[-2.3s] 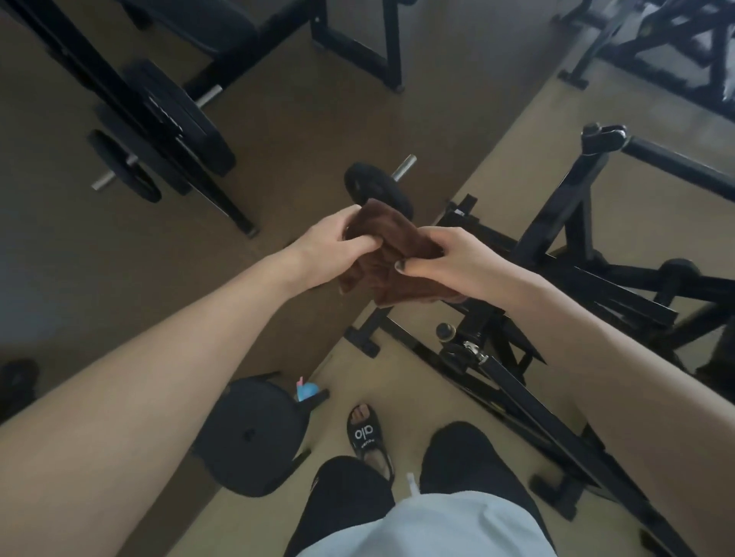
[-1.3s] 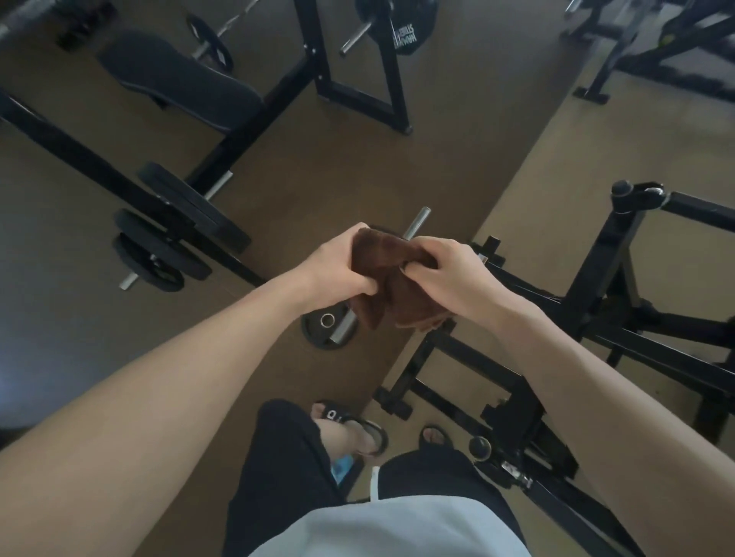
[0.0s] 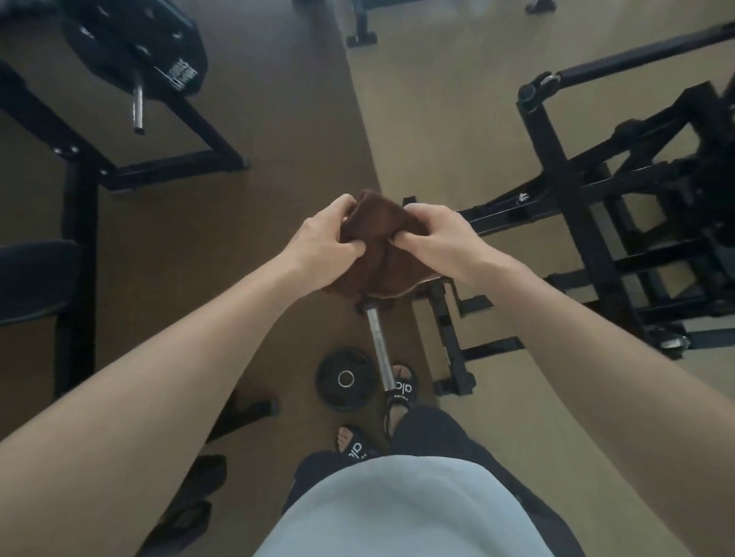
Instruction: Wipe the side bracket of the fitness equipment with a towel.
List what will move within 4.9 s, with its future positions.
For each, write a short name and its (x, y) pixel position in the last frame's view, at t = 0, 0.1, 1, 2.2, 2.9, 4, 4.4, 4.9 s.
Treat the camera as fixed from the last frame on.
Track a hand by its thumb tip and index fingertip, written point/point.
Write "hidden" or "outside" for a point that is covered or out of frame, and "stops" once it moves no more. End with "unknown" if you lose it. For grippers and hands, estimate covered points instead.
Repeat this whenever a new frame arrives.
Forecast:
brown towel: (379, 247) (392, 230) (327, 79) (388, 12) (461, 64) (428, 225) (431, 236) (427, 240)
left hand: (356, 244)/(363, 228) (370, 228)/(383, 208) (304, 71)/(321, 63) (382, 0)/outside (465, 55)/(473, 52) (443, 222)/(444, 230) (437, 228)/(440, 227) (438, 228)/(439, 224)
right hand: (395, 233)/(390, 236) (410, 217)/(405, 220) (341, 89)/(334, 81) (388, 26)/(389, 19) (461, 65)/(472, 71) (424, 226)/(434, 232) (429, 236)/(439, 244) (427, 225)/(434, 239)

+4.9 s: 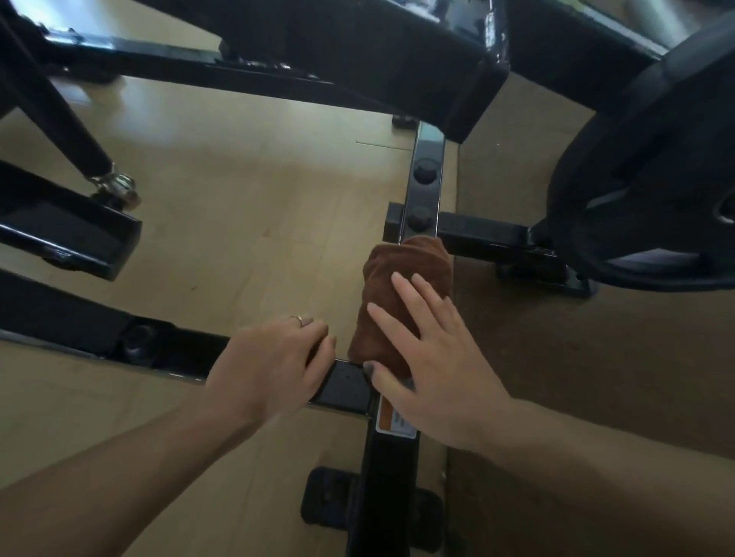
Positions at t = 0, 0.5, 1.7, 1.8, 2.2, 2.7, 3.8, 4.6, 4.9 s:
brown towel: (400, 299) (406, 239) (400, 198) (401, 191) (423, 195) (419, 255) (421, 246) outside outside
left hand: (334, 334)/(314, 357) (331, 333)/(313, 357) (323, 334)/(308, 363) (323, 335)/(308, 361) (323, 337)/(310, 361) (325, 338)/(312, 362) (328, 338)/(316, 363) (513, 120)/(528, 47) (483, 136)/(491, 49)
right hand: (367, 364)/(368, 300) (380, 279)/(375, 254) (388, 209)/(389, 193) (388, 204)/(395, 191) (412, 194)/(420, 198) (409, 280)/(415, 244) (407, 277)/(414, 239) outside outside

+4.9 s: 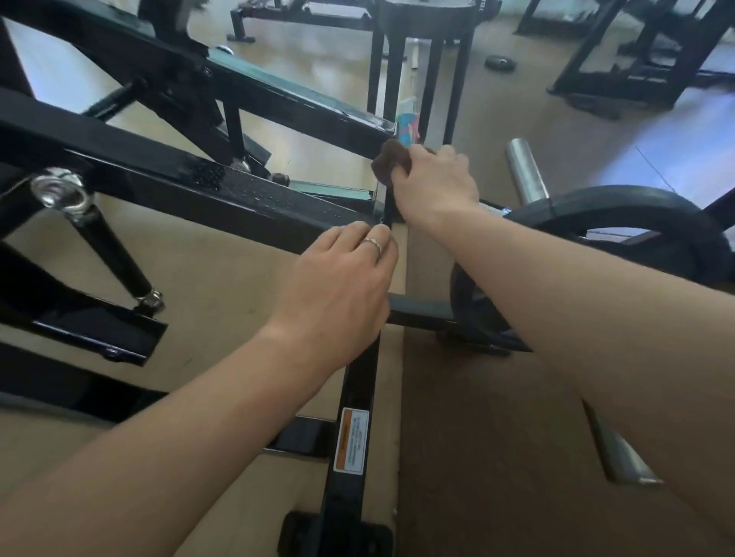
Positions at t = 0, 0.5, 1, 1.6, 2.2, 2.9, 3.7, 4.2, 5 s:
brown towel: (396, 164) (419, 166) (347, 158) (428, 211) (441, 215) (413, 194) (406, 297) (428, 298) (399, 313)
left hand: (378, 286)/(381, 240) (371, 303)/(391, 229) (364, 310)/(384, 240) (372, 306)/(387, 236) (368, 307)/(385, 235) (351, 332)/(366, 289) (376, 429)/(359, 379) (384, 426)/(362, 357) (377, 427)/(357, 383)
right hand: (401, 161)/(409, 159) (419, 156)/(433, 164) (380, 108)/(379, 114) (411, 141)/(419, 166) (435, 168)/(441, 179) (407, 179)/(407, 163) (393, 290)/(392, 279) (423, 296)/(427, 287) (391, 302)/(386, 285)

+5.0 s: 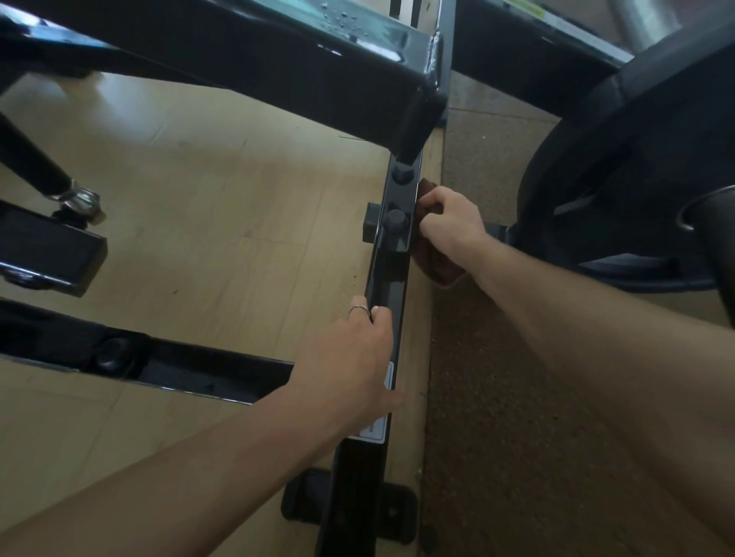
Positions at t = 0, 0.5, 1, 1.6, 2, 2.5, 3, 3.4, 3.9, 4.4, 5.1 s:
brown towel: (434, 238) (407, 285) (322, 413) (330, 434) (319, 486) (326, 371) (233, 377) (304, 402) (223, 382) (242, 384) (204, 376)
left hand: (404, 384)/(378, 326) (329, 420)/(327, 315) (260, 401)/(283, 348) (260, 400)/(282, 344) (257, 398)/(281, 339) (261, 399)/(279, 337) (237, 407)/(241, 299) (330, 417)/(316, 349) (218, 373)/(206, 347) (241, 377)/(231, 346) (206, 364)/(202, 332)
right hand: (424, 221)/(418, 200) (404, 251)/(395, 224) (316, 504)/(304, 469) (348, 458)/(327, 438) (319, 547)/(308, 509) (327, 409)/(327, 368) (225, 436)/(226, 314) (321, 347)/(303, 321) (309, 356)/(302, 351) (299, 360)/(304, 374) (274, 398)/(287, 360)

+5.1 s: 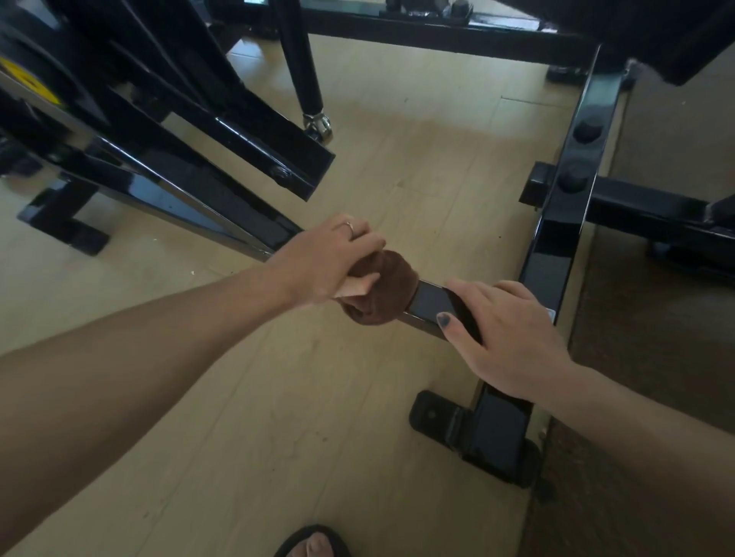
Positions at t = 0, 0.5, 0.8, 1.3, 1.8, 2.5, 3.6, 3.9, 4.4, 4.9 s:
brown towel: (377, 286) (398, 279) (383, 280) (417, 298) (328, 242) (316, 244) (203, 171) (297, 234) (221, 180) (257, 206)
left hand: (384, 274)/(377, 251) (401, 260)/(397, 238) (383, 262)/(393, 241) (428, 317)/(432, 283) (314, 268)/(323, 239) (286, 276)/(300, 231) (180, 214)/(178, 137) (276, 284)/(300, 229) (204, 240)/(202, 161) (249, 265)/(255, 189)
right hand: (441, 312)/(446, 289) (444, 297)/(447, 294) (440, 304)/(448, 299) (454, 290)/(452, 294) (447, 298)/(453, 303) (388, 314)/(370, 256) (377, 304)/(378, 259) (353, 308)/(368, 258) (314, 293)/(333, 249) (307, 276)/(332, 236)

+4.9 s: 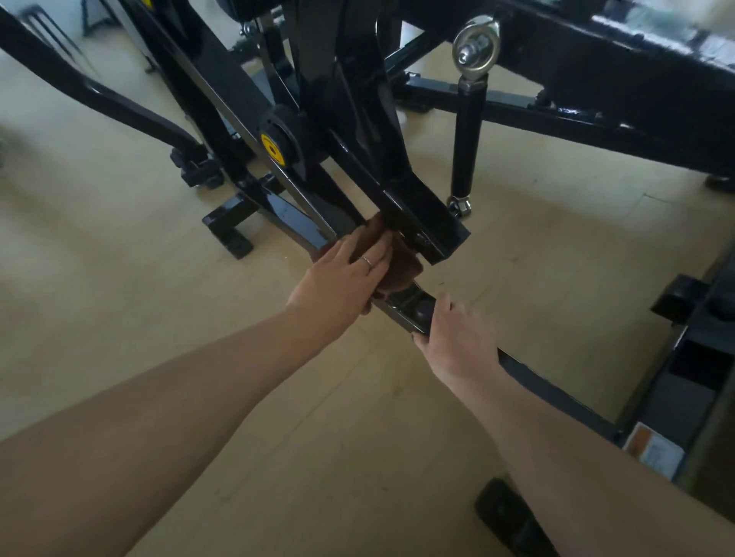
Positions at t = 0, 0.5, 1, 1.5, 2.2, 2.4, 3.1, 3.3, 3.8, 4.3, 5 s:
brown towel: (387, 258) (393, 274) (345, 220) (310, 210) (320, 209) (325, 210) (317, 183) (280, 66) (313, 135) (301, 152) (238, 111)
left hand: (365, 305)/(390, 245) (359, 312)/(396, 252) (312, 255)/(344, 194) (278, 246)/(310, 183) (301, 246)/(325, 187) (309, 257)/(327, 185) (282, 207)/(317, 151) (248, 98)/(255, 15) (296, 157)/(309, 108) (275, 173)/(309, 122) (237, 141)/(251, 91)
right hand: (411, 328)/(442, 298) (424, 332)/(440, 311) (428, 335)/(446, 301) (425, 338)/(445, 300) (333, 268)/(346, 225) (339, 278)/(346, 228) (345, 281)/(346, 219) (323, 236)/(341, 197) (312, 209)/(310, 186) (298, 185)/(310, 127) (231, 177)/(237, 98)

